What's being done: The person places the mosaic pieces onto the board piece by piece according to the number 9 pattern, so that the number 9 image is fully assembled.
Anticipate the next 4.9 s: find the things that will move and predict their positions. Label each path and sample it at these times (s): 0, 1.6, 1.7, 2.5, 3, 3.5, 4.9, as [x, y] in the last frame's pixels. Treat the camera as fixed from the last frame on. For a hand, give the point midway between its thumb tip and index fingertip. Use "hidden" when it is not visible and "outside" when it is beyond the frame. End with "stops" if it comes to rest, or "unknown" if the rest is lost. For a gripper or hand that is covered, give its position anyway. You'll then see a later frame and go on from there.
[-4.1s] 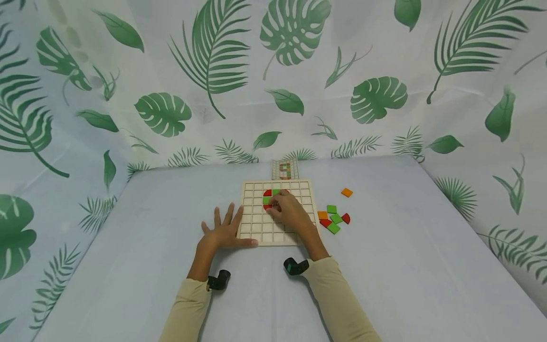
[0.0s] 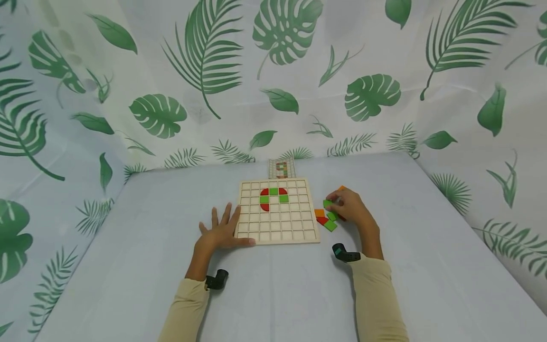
green square mosaic piece: [328, 204] [312, 199] [310, 199] [292, 202] [281, 204] [277, 205] [274, 206]
right hand: [335, 204] [318, 199] [317, 199] [300, 204] [289, 205] [285, 207] [284, 207]

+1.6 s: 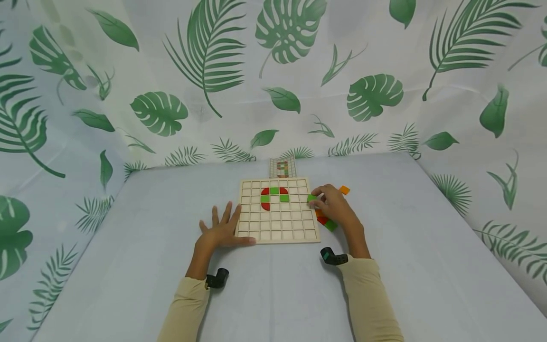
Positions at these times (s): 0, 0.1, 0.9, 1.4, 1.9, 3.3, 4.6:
green square mosaic piece: [313, 199] [311, 198] [292, 201] [282, 204] [278, 205] stops
right hand: [319, 199] [318, 199] [301, 204] [290, 205] [285, 206] stops

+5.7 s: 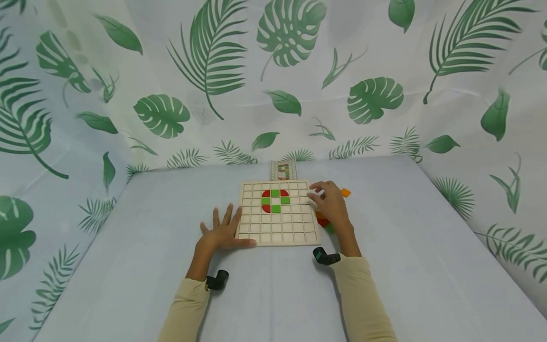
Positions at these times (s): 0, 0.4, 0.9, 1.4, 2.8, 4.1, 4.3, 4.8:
orange square mosaic piece: [346, 193] [346, 192] [345, 192] [340, 193] [338, 192] [310, 197] [305, 199] [294, 202]
right hand: [318, 191] [340, 186] [354, 191] [351, 195] [347, 193] [318, 197] [313, 198] [301, 203]

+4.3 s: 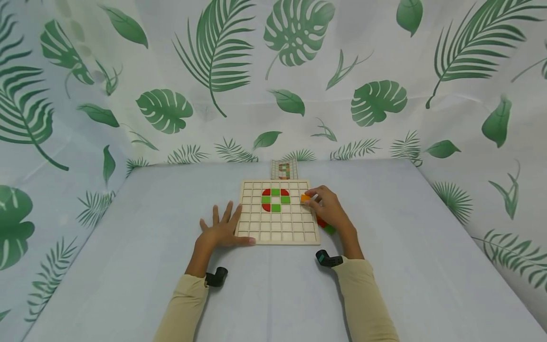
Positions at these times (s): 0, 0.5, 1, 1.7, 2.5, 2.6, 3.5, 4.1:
orange square mosaic piece: [306, 199] [295, 202] [287, 205] stops
right hand: [314, 198] [302, 203] [295, 206] [295, 207] [295, 207] [295, 207] [295, 206] [299, 203]

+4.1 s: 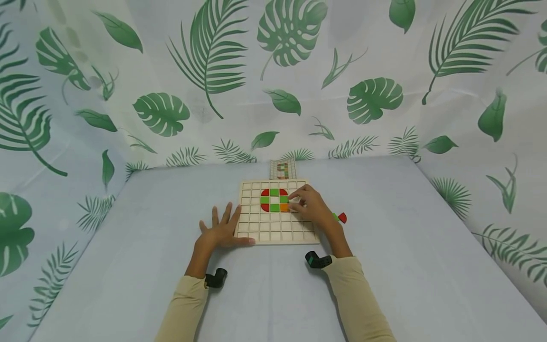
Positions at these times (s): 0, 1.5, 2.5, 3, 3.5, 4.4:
right hand: [298, 202] [327, 205] [341, 216] [340, 215] [338, 215] [338, 211]

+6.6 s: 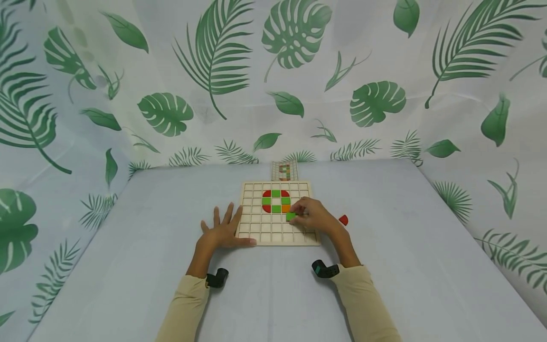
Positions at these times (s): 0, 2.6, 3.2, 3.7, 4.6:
right hand: [299, 217] [296, 216] [298, 215] [306, 212] [330, 216]

